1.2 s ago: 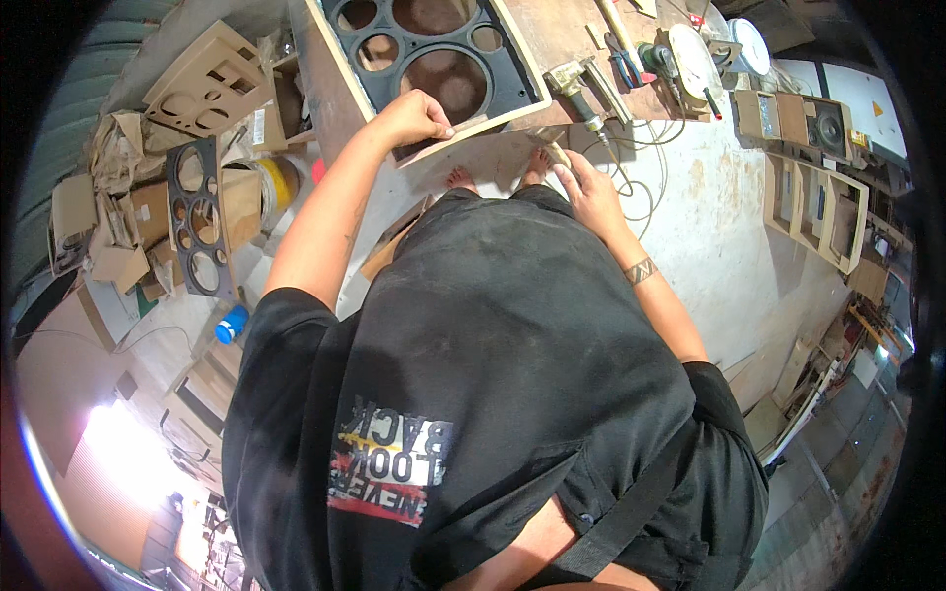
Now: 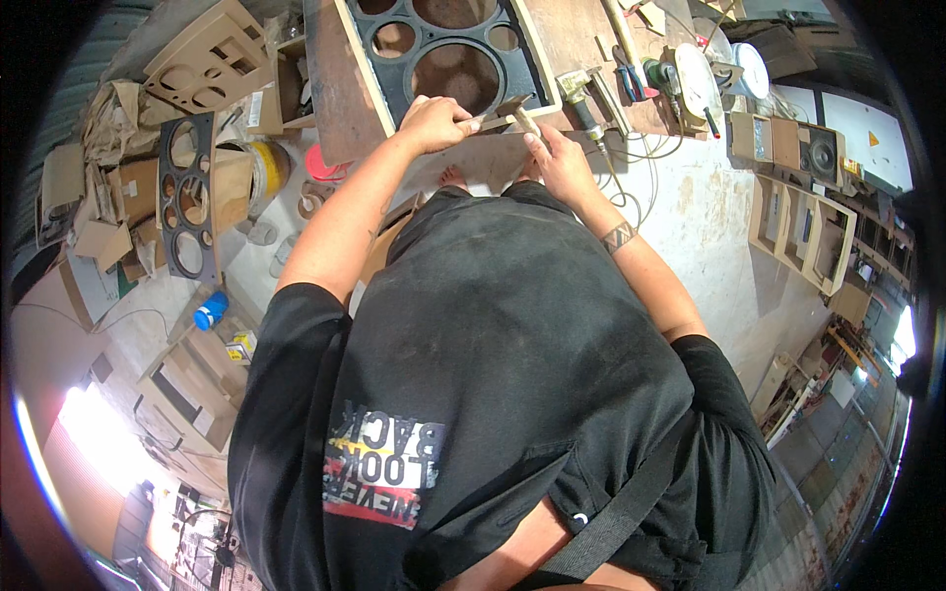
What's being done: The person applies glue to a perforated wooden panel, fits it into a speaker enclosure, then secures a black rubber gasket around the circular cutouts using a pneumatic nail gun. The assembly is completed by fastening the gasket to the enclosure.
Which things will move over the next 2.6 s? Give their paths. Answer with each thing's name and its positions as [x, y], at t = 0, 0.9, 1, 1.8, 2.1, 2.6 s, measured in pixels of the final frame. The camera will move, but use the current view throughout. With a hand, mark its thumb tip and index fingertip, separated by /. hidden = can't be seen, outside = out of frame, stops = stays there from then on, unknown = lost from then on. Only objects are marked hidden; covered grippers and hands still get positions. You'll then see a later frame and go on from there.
wooden-handled hammer: [528, 124] [623, 178] [622, 179] [583, 159] [589, 153] [620, 148]
left hand: [475, 128]/[466, 125] [493, 119]/[489, 111] [500, 119]/[496, 110] [507, 123]/[476, 108] [510, 118]/[488, 97] [522, 119]/[505, 122]
right hand: [529, 136]/[532, 128] [618, 190]/[611, 189] [617, 191]/[611, 189] [582, 171]/[585, 163] [588, 165]/[589, 157] [617, 165]/[618, 159]

